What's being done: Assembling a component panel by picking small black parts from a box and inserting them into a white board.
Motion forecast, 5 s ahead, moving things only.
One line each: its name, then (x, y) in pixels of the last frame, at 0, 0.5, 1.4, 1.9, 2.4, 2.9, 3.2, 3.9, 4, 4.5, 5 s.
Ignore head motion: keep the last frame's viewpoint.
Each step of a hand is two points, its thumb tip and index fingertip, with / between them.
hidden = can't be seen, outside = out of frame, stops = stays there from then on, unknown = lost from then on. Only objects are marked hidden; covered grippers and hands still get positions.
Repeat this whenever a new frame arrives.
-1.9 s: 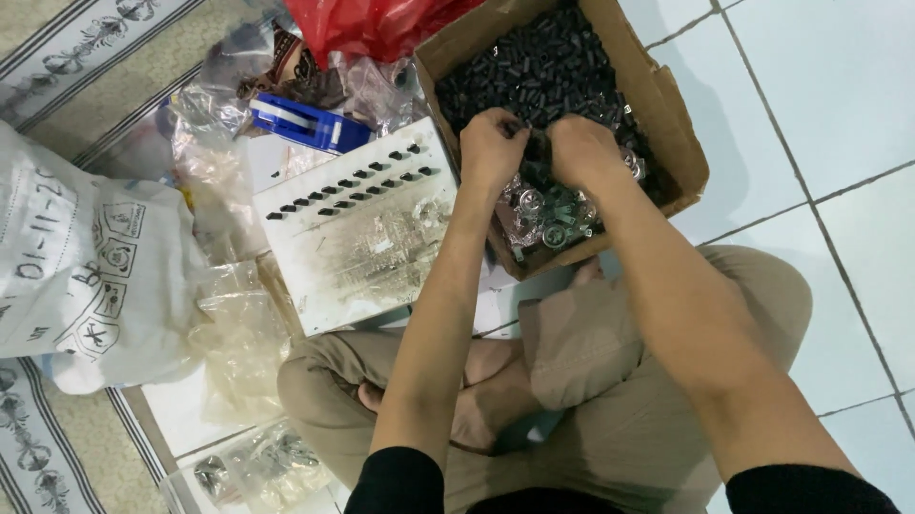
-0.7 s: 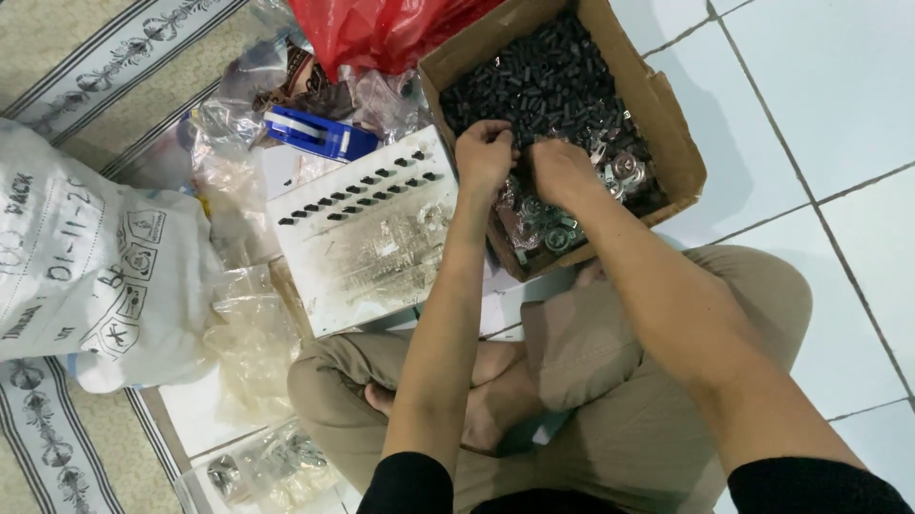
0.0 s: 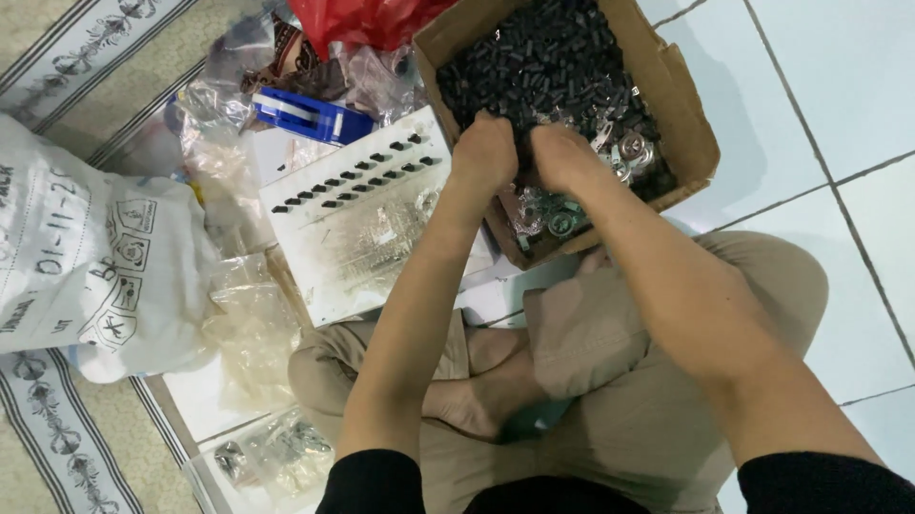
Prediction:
left hand: (493, 142)/(496, 139) (487, 123)/(502, 107) (494, 121)/(507, 110) (498, 124)/(511, 114) (498, 127)/(513, 122) (544, 133)/(560, 121) (541, 130)/(553, 121) (536, 132)/(545, 133) (541, 129)/(548, 126) (541, 102)/(549, 100) (435, 209)/(440, 210)
right hand: (532, 164)/(540, 166) (498, 189)/(509, 183) (499, 172)/(508, 189) (507, 183)/(514, 199) (508, 188)/(515, 195) (593, 112)/(585, 108) (592, 112)/(579, 123) (585, 107)/(584, 95) (575, 112)/(573, 104) (566, 97)/(565, 99) (517, 125)/(512, 121)

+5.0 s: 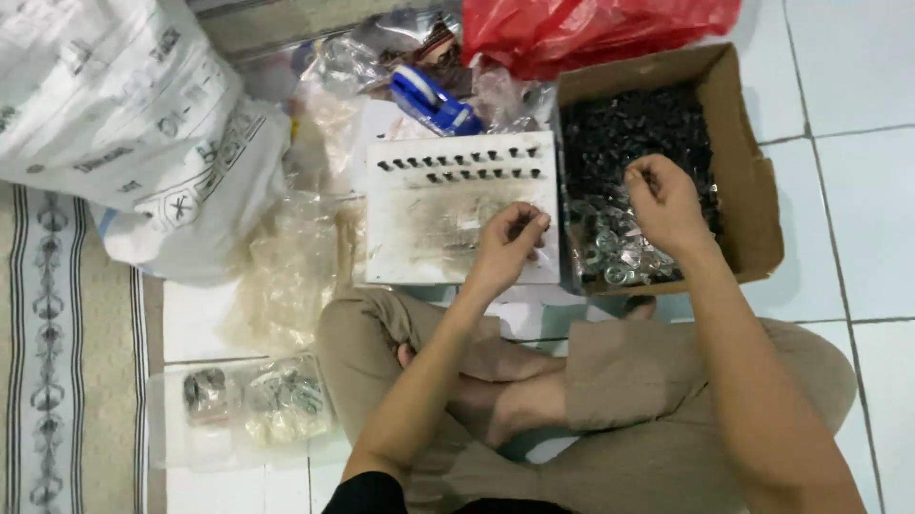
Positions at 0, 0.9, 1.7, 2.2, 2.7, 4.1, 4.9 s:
small black plastic part: (540, 221) (509, 228) (507, 221) (407, 195) (410, 190) (426, 186) (426, 186)
left hand: (543, 219)/(542, 223) (500, 230)/(504, 223) (501, 229)/(506, 217) (391, 236)/(382, 207) (393, 233)/(387, 200) (626, 202)/(628, 191) (615, 202)/(618, 197)
right hand: (634, 179)/(627, 177) (517, 232)/(514, 228) (511, 234)/(507, 225) (406, 201)/(404, 193) (412, 197)/(409, 187) (714, 190)/(727, 181) (667, 200)/(656, 187)

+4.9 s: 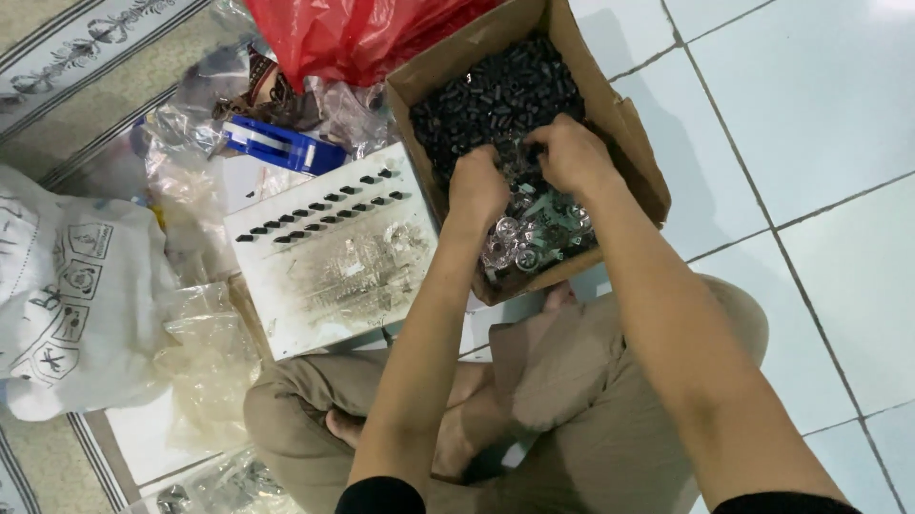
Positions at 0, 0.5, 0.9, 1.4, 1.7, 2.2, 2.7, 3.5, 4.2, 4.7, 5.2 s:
small black plastic part: hidden hidden hidden hidden hidden hidden hidden hidden hidden (427, 247) (432, 293)
left hand: (494, 175)/(497, 167) (496, 197)/(499, 184) (492, 193)/(501, 185) (495, 193)/(504, 180) (497, 197)/(503, 179) (509, 195)/(515, 181) (506, 196)/(516, 185) (512, 199)/(517, 179) (512, 179)/(516, 162) (430, 263)/(431, 241) (428, 302)/(428, 284)
right hand: (544, 156)/(531, 143) (552, 146)/(538, 143) (540, 161)/(534, 149) (539, 162)/(537, 154) (559, 142)/(558, 136) (548, 160)/(548, 150) (540, 159)/(539, 152) (542, 163)/(539, 152) (549, 142)/(546, 142) (541, 168)/(544, 158) (476, 275)/(469, 265)

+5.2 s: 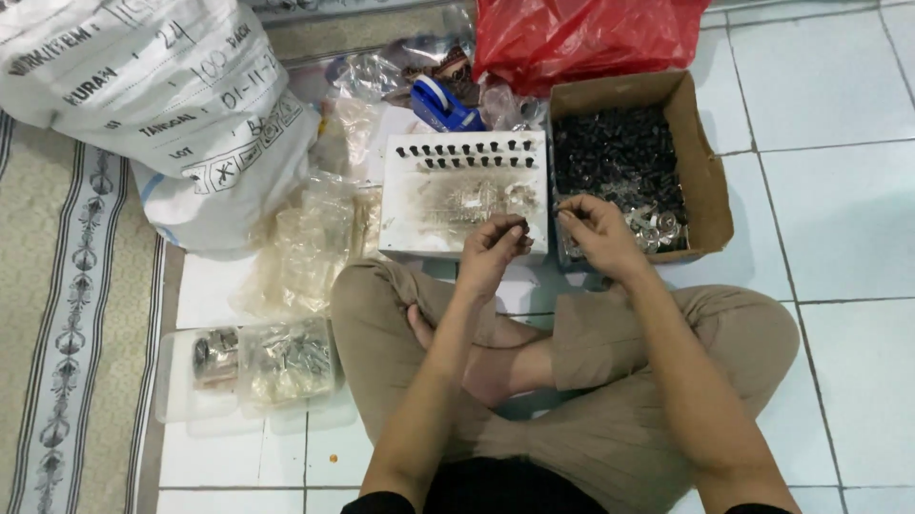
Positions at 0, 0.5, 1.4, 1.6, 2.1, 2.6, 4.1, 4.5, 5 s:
small black plastic part: (522, 226) (535, 218) (549, 213) (553, 210) (555, 205) (457, 191) (399, 183) (418, 187) (418, 187)
left hand: (517, 230)/(521, 220) (534, 220)/(540, 212) (545, 213)/(545, 203) (553, 213)/(554, 203) (543, 209)/(545, 199) (427, 196)/(426, 182) (389, 207)/(381, 188) (400, 185)/(388, 169) (572, 222)/(575, 212)
right hand: (562, 221)/(557, 215) (590, 205)/(589, 204) (565, 217)/(560, 214) (565, 217)/(560, 213) (559, 213)/(561, 205) (446, 194)/(444, 181) (388, 176)/(382, 161) (558, 161)/(556, 149) (638, 186)/(641, 179)

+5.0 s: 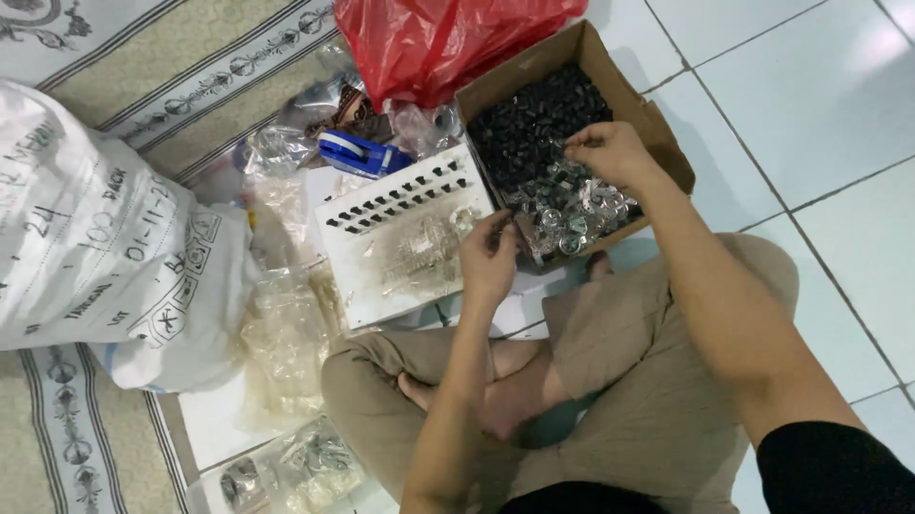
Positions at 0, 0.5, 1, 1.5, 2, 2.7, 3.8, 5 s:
left hand: (509, 228)/(509, 214) (538, 156)/(545, 164) (551, 188)/(549, 187) (577, 150)/(586, 137) (557, 140)/(554, 126) (537, 161)/(540, 156) (543, 192)/(540, 178) (548, 195)/(549, 183)
right hand: (567, 155)/(568, 145) (550, 174)/(546, 165) (565, 229)/(569, 232) (552, 250)/(559, 245) (554, 244)/(556, 237) (556, 224)/(555, 228) (575, 158)/(569, 152) (571, 162)/(576, 166)

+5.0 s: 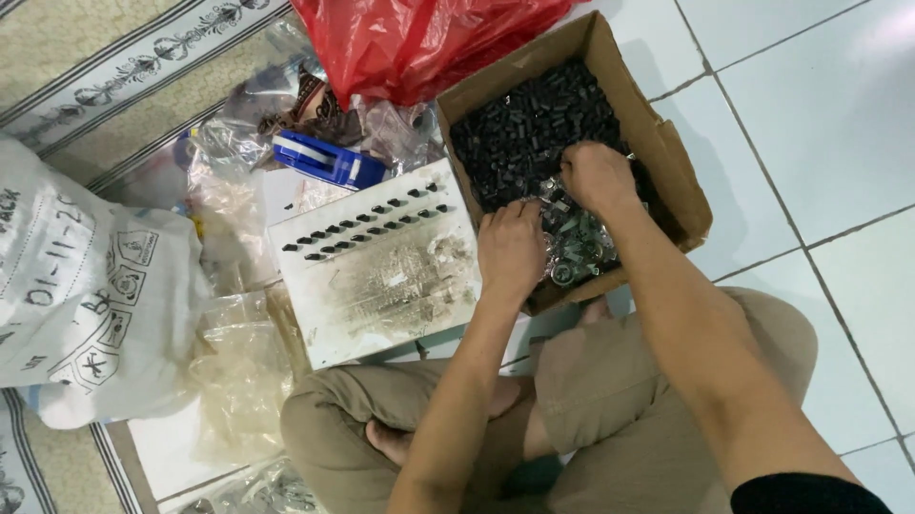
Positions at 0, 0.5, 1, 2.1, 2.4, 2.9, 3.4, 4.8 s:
left hand: (535, 220)/(537, 206) (535, 223)/(535, 210) (531, 218)/(534, 206) (528, 228)/(531, 208) (526, 227)/(530, 216) (524, 228)/(526, 222) (525, 233)/(528, 224) (519, 228)/(520, 219)
right hand: (565, 168)/(571, 171) (574, 171)/(569, 162) (561, 178)/(569, 165) (579, 178)/(574, 169) (600, 166)/(585, 154) (559, 189)/(566, 176) (552, 183)/(553, 180) (557, 192)/(563, 191)

